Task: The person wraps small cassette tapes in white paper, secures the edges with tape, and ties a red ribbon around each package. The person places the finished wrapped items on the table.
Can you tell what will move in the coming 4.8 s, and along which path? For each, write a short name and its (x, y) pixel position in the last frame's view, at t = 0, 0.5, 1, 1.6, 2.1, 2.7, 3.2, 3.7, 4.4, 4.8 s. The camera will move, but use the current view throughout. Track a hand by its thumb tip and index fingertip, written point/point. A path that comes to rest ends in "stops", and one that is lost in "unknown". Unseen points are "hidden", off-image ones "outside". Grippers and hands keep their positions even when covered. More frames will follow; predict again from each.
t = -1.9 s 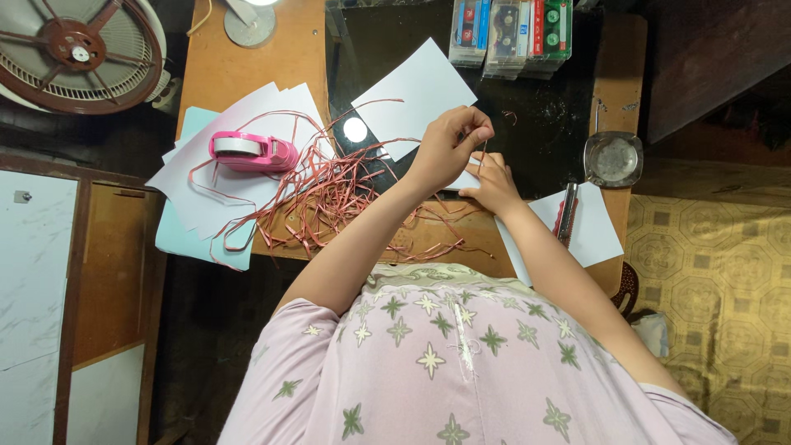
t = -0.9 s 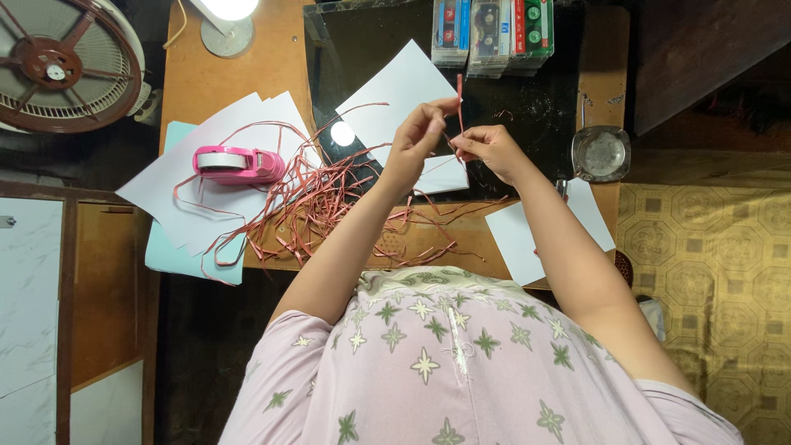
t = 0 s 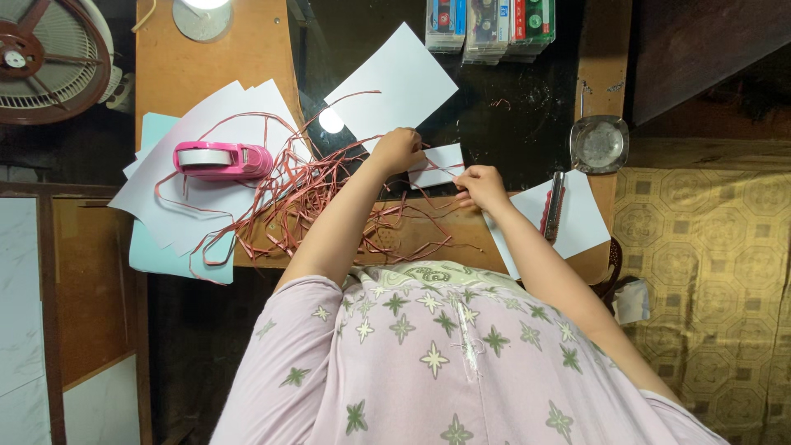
left hand: (420, 155)/(412, 152) (415, 162)/(407, 170) (417, 157)/(423, 161) (429, 156)/(435, 160) (440, 163)/(446, 157) (444, 166)/(446, 162) (435, 184)/(445, 177) (434, 178)/(442, 171) (415, 177)/(418, 174) (412, 176)/(417, 175)
right hand: (457, 180)/(458, 184) (461, 168)/(467, 174) (461, 161)/(457, 165) (459, 161)/(460, 161) (442, 162)/(437, 147) (453, 173)/(454, 172) (463, 158)/(452, 144) (452, 165)/(447, 163) (475, 176)/(469, 151) (467, 172)/(460, 165)

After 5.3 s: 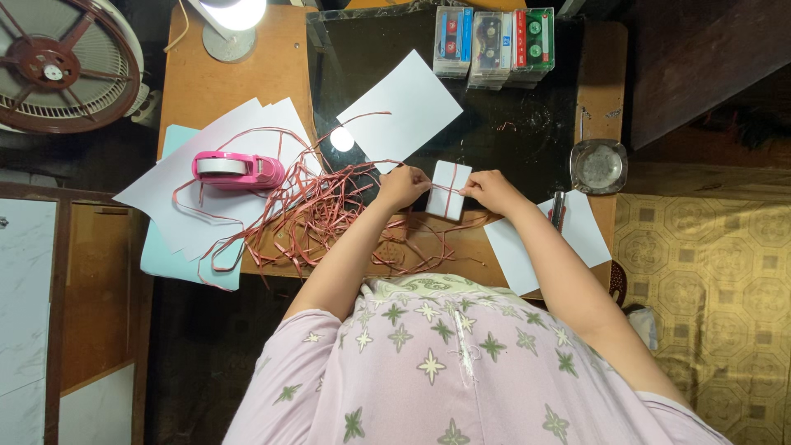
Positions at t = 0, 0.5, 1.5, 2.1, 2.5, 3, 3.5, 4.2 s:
small white paper-wrapped package: (449, 190) (445, 191) (440, 200) (435, 197) (435, 199) stops
left hand: (428, 186)/(426, 187) (433, 182)/(437, 188) (437, 190)/(430, 182) (438, 201)/(436, 201) (436, 197)/(434, 183) (439, 205)/(435, 202) (439, 200)/(432, 200) (438, 200)/(431, 192)
right hand: (461, 192)/(469, 192) (459, 191)/(468, 195) (442, 203)/(441, 199) (440, 192)/(441, 195) (440, 192)/(441, 196) (443, 201)/(447, 206) stops

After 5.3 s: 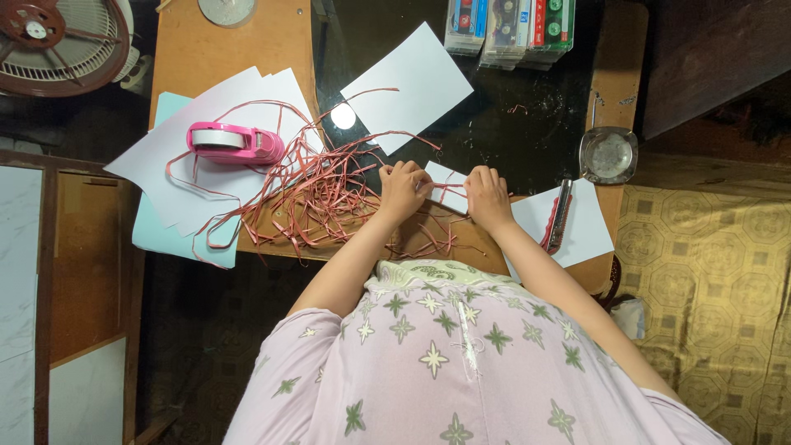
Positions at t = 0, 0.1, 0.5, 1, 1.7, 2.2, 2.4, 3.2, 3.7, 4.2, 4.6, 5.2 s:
small white paper-wrapped package: (447, 188) (447, 189) (454, 188) (471, 162) (485, 175) (472, 159) (473, 142) (390, 71) (370, 15) (346, 9) stops
short red ribbon: (446, 187) (449, 190) (456, 188) (474, 166) (490, 169) (472, 161) (471, 146) (390, 70) (368, 14) (345, 9) stops
white wrapping paper sheet: (407, 89) (407, 89) (407, 89) (407, 89) (407, 89) (407, 89) (413, 84) (411, 148) (406, 154) (407, 152) (401, 163) (403, 149)
cassette in case with colorful cover: (468, 15) (468, 15) (468, 15) (468, 15) (468, 15) (468, 15) (468, 15) (468, 15) (468, 15) (468, 15) (466, 15) (406, 24)
left hand: (433, 186)/(429, 183) (432, 191)/(428, 174) (423, 201)/(437, 152) (430, 178)/(432, 118) (431, 152)/(414, 117) (412, 117)/(418, 137) (421, 131)/(403, 104) (389, 190)/(382, 177) (383, 204)/(383, 181) (380, 206)/(383, 179) (383, 204)/(380, 171) (384, 187)/(389, 169)
right hand: (468, 187)/(469, 183) (476, 180)/(477, 177) (461, 214)/(479, 170) (477, 188)/(503, 136) (500, 157)/(512, 125) (508, 142)/(491, 157) (512, 149)/(495, 145) (441, 118)/(465, 91) (413, 78)/(448, 63) (450, 66)/(469, 31) (471, 59)/(470, 39) (445, 54)/(447, 36)

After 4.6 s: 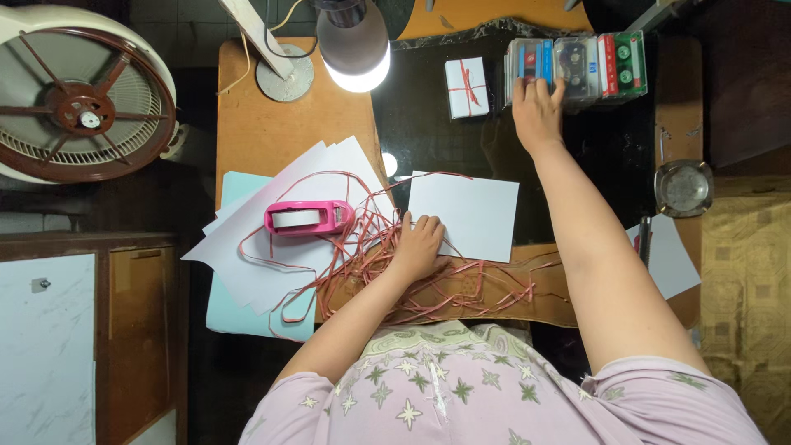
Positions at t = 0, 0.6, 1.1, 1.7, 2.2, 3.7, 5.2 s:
white wrapping paper sheet: (462, 216) (463, 202) (471, 200) (472, 204) (476, 203) (500, 212) (507, 241)
cassette in case with colorful cover: (533, 68) (494, 106) (491, 197) (479, 221) (483, 224) (495, 220) (497, 262)
left hand: (445, 259)/(440, 226) (444, 241)/(449, 222) (454, 243)/(460, 218) (434, 223)/(429, 207) (433, 206)/(410, 192) (470, 226)/(473, 200) (358, 226)/(356, 220)
right hand: (526, 100)/(524, 81) (513, 110)/(515, 93) (511, 205)/(517, 192) (483, 235)/(494, 206) (485, 243)/(494, 174) (493, 219)/(502, 173) (369, 229)/(373, 230)

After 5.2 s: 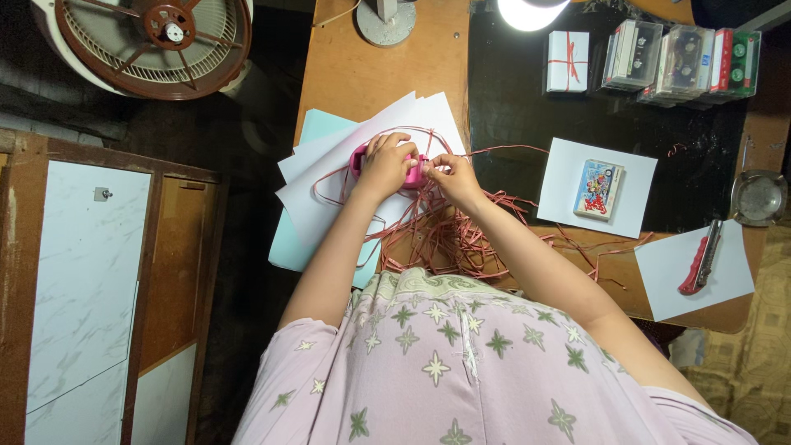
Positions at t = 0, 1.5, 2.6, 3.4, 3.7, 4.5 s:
white wrapping paper sheet: (597, 188) (597, 188) (597, 188) (604, 164) (623, 165) (619, 160)
cassette in case with colorful cover: (598, 190) (598, 190) (575, 162) (562, 163) stops
small piece of clear tape: (423, 163) (460, 141) (572, 134) (563, 120) (577, 114) (580, 112)
left hand: (415, 163)/(414, 157) (457, 144)/(450, 142) (493, 162)/(477, 138) (494, 161)/(489, 161) (526, 160)/(518, 162) (525, 178)/(542, 166)
right hand: (424, 170)/(427, 172) (472, 161)/(466, 146) (546, 188)/(574, 137) (548, 204)/(565, 126) (545, 203)/(579, 120) (546, 200)/(579, 118)

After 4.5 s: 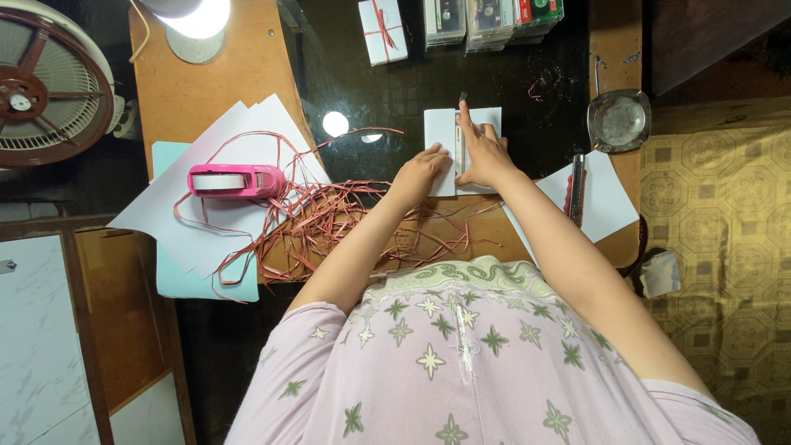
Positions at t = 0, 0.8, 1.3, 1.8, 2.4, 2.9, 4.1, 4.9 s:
white wrapping paper sheet: (462, 151) (464, 151) (463, 151) (464, 153) (461, 152) (463, 153) (440, 162) (433, 163)
cassette in case with colorful cover: (454, 148) (457, 152) (457, 152) (457, 152) (457, 152) (455, 148) (442, 162) (434, 163)
small piece of clear tape: (463, 96) (456, 148) (453, 149) (455, 148) hidden hidden hidden hidden
left hand: (435, 171)/(447, 156) (434, 174)/(446, 145) (433, 176)/(450, 149) (434, 170)/(446, 139) (435, 176)/(444, 148) (455, 170)/(437, 127) (406, 153)/(397, 153) (385, 160)/(377, 147)
right hand: (460, 188)/(463, 103) (469, 162)/(461, 151) (466, 168)/(456, 153) (453, 147)/(471, 151) (484, 142)/(485, 138) (480, 158)/(493, 119) (448, 158)/(458, 155) (452, 149)/(441, 123)

